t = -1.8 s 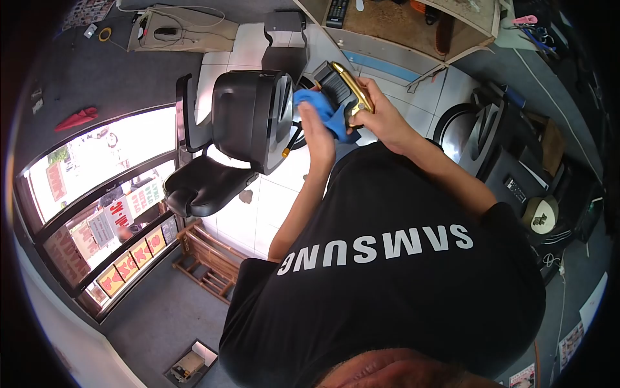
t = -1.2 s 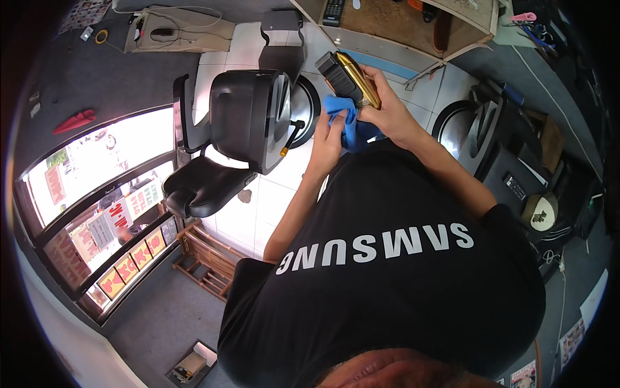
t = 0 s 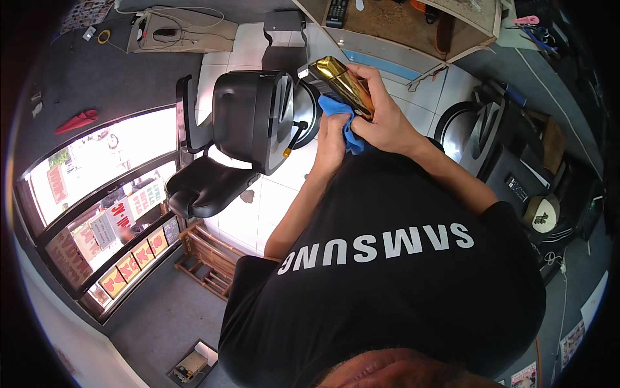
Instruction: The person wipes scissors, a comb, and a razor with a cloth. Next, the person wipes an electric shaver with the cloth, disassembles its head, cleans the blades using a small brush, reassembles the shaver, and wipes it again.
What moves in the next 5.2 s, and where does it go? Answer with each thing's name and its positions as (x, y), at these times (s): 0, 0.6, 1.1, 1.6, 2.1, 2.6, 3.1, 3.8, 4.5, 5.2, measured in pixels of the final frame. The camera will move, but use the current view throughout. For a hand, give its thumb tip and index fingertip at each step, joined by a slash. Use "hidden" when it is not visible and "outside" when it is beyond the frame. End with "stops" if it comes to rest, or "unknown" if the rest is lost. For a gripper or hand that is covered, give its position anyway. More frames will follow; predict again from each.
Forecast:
gold and black electric shaver: (341, 85) (344, 88) (346, 95) (350, 91) (349, 93) (350, 92) (344, 99) (348, 97) (342, 85) (341, 90)
blue cloth: (342, 118) (347, 125) (350, 132) (348, 126) (347, 127) (338, 133) (348, 139) (352, 141) (341, 129) (343, 132)
gold shaver foil head: (316, 70) (317, 73) (321, 78) (323, 73) (321, 76) (326, 70) (316, 84) (321, 80) (315, 64) (312, 75)
left hand: (342, 113)/(351, 103) (343, 113)/(353, 102) (343, 118)/(361, 106) (339, 117)/(346, 105) (340, 117)/(352, 116) (327, 122)/(316, 102) (338, 118)/(341, 111) (344, 115)/(352, 108) (329, 120)/(334, 112) (333, 115)/(343, 113)
right hand: (354, 116)/(346, 70) (355, 116)/(346, 70) (356, 118)/(347, 74) (362, 121)/(352, 73) (361, 123)/(352, 74) (362, 126)/(354, 74) (360, 124)/(344, 80) (363, 123)/(348, 82) (356, 115)/(347, 69) (357, 121)/(345, 77)

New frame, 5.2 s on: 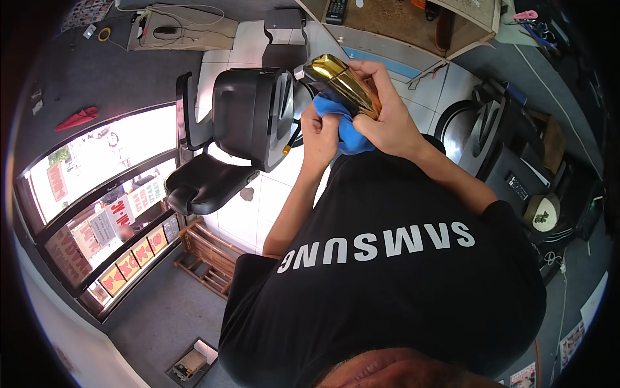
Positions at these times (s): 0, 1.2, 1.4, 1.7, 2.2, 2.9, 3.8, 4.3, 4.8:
gold and black electric shaver: (342, 84) (334, 90) (313, 97) (321, 98) (277, 108) (268, 105) (262, 101) (268, 103) (275, 111)
blue cloth: (344, 127) (319, 124) (325, 132) (330, 136) (314, 140) (287, 107) (287, 103) (288, 106) (303, 121)
gold shaver foil head: (313, 69) (315, 66) (296, 78) (309, 78) (257, 98) (259, 87) (251, 83) (259, 84) (270, 89)
left hand: (334, 109)/(343, 107) (290, 107)/(292, 96) (289, 103)/(287, 95) (296, 99)/(304, 94) (257, 113)/(279, 89) (254, 96)/(273, 101) (241, 93)/(270, 87) (251, 89)/(273, 90) (256, 92)/(284, 96)
right hand: (358, 115)/(346, 71) (346, 102)/(334, 81) (318, 105)/(314, 86) (325, 102)/(325, 96) (296, 117)/(303, 122) (296, 119)/(282, 108) (293, 108)/(279, 100) (302, 118)/(280, 109) (306, 120)/(290, 116)

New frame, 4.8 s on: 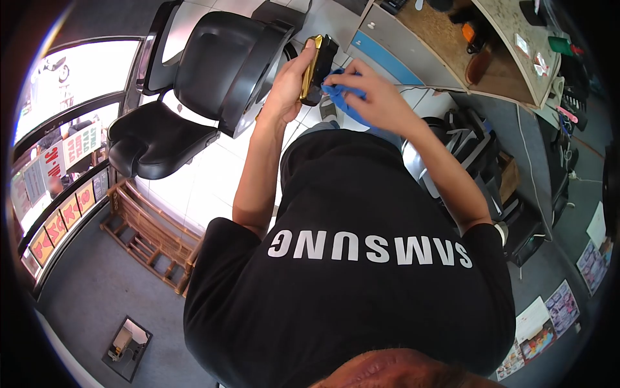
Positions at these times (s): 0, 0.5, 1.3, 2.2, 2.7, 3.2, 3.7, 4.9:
gold and black electric shaver: (318, 71) (318, 68) (300, 71) (302, 74) (325, 72) (328, 82) (331, 94) (322, 91)
blue cloth: (347, 97) (348, 95) (357, 120) (359, 108) (348, 109) (347, 91) (343, 86) (346, 138)
gold shaver foil head: (324, 43) (321, 38) (293, 39) (289, 44) (319, 44) (327, 51) (326, 60) (316, 68)
left hand: (309, 38)/(332, 59) (306, 40)/(332, 52) (264, 54)/(308, 36) (266, 60)/(307, 43) (293, 53)/(332, 45) (306, 61)/(337, 59) (311, 69)/(339, 63) (302, 69)/(332, 71)
right hand: (349, 96)/(332, 85) (353, 93)/(338, 82) (364, 89)/(343, 80) (362, 95)/(345, 85) (356, 109)/(338, 98) (349, 101)/(340, 86) (345, 97)/(333, 76) (348, 136)/(339, 123)

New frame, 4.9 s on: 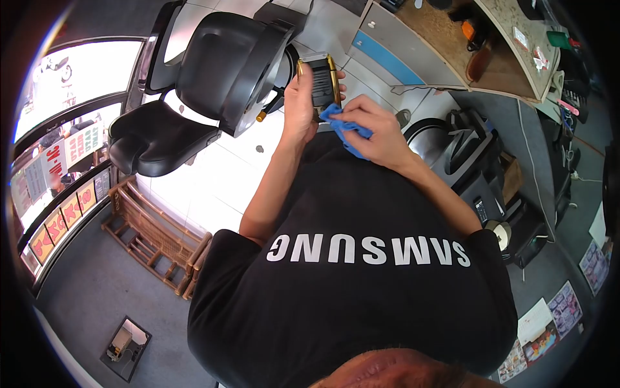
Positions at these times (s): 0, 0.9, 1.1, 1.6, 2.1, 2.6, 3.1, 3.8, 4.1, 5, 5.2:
gold and black electric shaver: (323, 85) (326, 87) (326, 85) (331, 94) (328, 98) (344, 97) (358, 98) (363, 103) (361, 107) (358, 105) (357, 104)
blue cloth: (346, 129) (357, 87) (379, 72) (353, 88) (438, 53) (454, 42) (443, 45) stops
gold shaver foil head: (316, 62) (327, 75) (327, 74) (326, 76) (325, 78) (353, 90) (369, 91) (355, 83) stops
left hand: (302, 63)/(332, 66) (345, 98)/(334, 64) (341, 98)/(328, 65) (340, 102)/(334, 69) (334, 98)/(331, 79) (357, 105)/(333, 77) (368, 116)/(349, 82) (355, 79)/(355, 83) (359, 78)/(359, 84) (358, 76)/(360, 90) (355, 74)/(359, 89)
right hand: (349, 130)/(339, 116) (361, 84)/(350, 75) (372, 69)/(365, 60) (363, 82)/(344, 73) (436, 42)/(438, 34) (418, 43)/(427, 25) (358, 98)/(359, 74) (360, 98)/(355, 92) (357, 99)/(352, 97) (353, 93)/(351, 104) (352, 92)/(349, 108)

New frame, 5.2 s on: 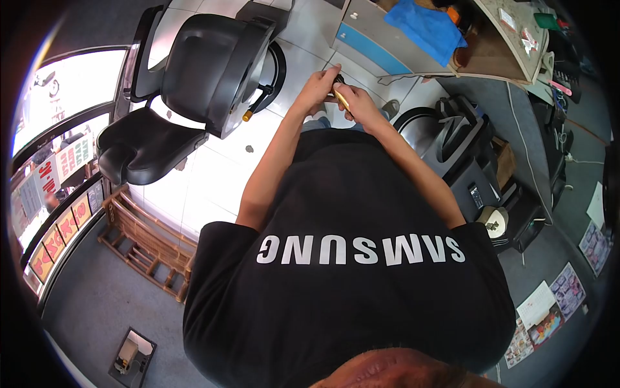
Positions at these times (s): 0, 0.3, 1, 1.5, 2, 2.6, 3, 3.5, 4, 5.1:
gold and black electric shaver: (342, 96) (345, 93) (352, 95) (364, 90) (368, 74) (367, 73) (377, 71) (378, 71) (378, 68) (365, 60)
gold shaver foil head: (334, 75) (333, 76) (330, 72) (327, 64) (338, 66) (343, 68) (344, 68) (340, 67) (340, 67) (340, 57)
left hand: (338, 65)/(344, 80) (336, 63)/(343, 77) (327, 54)/(346, 72) (347, 65)/(336, 58) (354, 84)/(343, 51) (359, 90)/(338, 48) (360, 91)/(339, 49) (358, 88)/(336, 49) (358, 88)/(336, 49) (327, 47)/(344, 49)
right hand: (336, 84)/(334, 100) (339, 92)/(344, 99) (355, 90)/(344, 96) (368, 83)/(356, 92) (370, 77)/(364, 69) (371, 73)/(365, 68) (377, 70)/(371, 64) (377, 71)/(371, 62) (375, 67)/(369, 61) (361, 65)/(365, 59)

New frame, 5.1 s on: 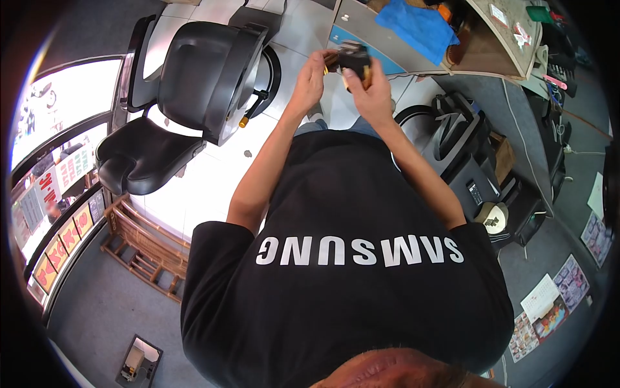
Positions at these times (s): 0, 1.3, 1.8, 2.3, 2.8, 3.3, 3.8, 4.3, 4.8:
gold and black electric shaver: (356, 64) (347, 68) (347, 70) (355, 70) (362, 70) (363, 66) (366, 68) (352, 67) (340, 76)
gold shaver foil head: (330, 62) (325, 71) (323, 71) (324, 69) (297, 66) (317, 81) (328, 86) (342, 72) (331, 76)
left hand: (317, 52)/(335, 53) (337, 79)/(326, 54) (336, 76)/(327, 53) (335, 80)/(325, 56) (289, 47)/(314, 60) (317, 62)/(333, 74) (328, 72)/(339, 70) (355, 80)/(351, 75) (343, 82)/(338, 80)
right hand: (351, 70)/(355, 62) (337, 80)/(350, 59) (340, 83)/(352, 63) (345, 80)/(360, 59) (352, 78)/(367, 59) (353, 72)/(365, 58) (364, 64)/(362, 64) (357, 62)/(353, 63) (391, 67)/(392, 62)

